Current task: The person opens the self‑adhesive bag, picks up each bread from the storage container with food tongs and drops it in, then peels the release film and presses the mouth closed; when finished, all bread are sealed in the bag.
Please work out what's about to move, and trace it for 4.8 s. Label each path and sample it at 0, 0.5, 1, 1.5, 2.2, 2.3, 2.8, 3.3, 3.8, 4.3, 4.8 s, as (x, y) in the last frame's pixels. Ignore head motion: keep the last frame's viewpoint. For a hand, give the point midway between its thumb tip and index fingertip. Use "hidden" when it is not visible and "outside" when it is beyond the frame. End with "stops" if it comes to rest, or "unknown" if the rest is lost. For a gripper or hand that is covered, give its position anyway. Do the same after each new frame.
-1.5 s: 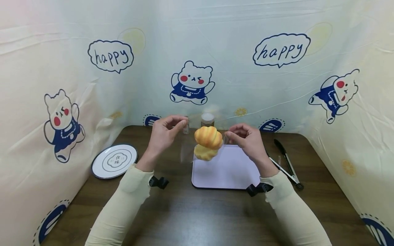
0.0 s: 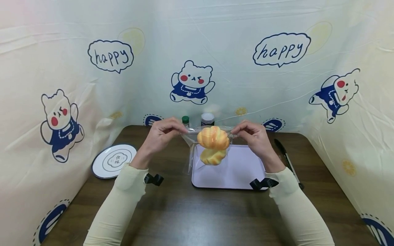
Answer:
clear plastic bag with two breads: (211, 147) (211, 144) (211, 143) (214, 142) (215, 145) (215, 144) (215, 144) (218, 141) (216, 141) (211, 143) (193, 147)
left hand: (178, 130) (181, 131) (181, 130) (187, 130) (200, 137) (200, 137) (198, 136) (188, 137) (186, 135) (183, 132) (173, 127)

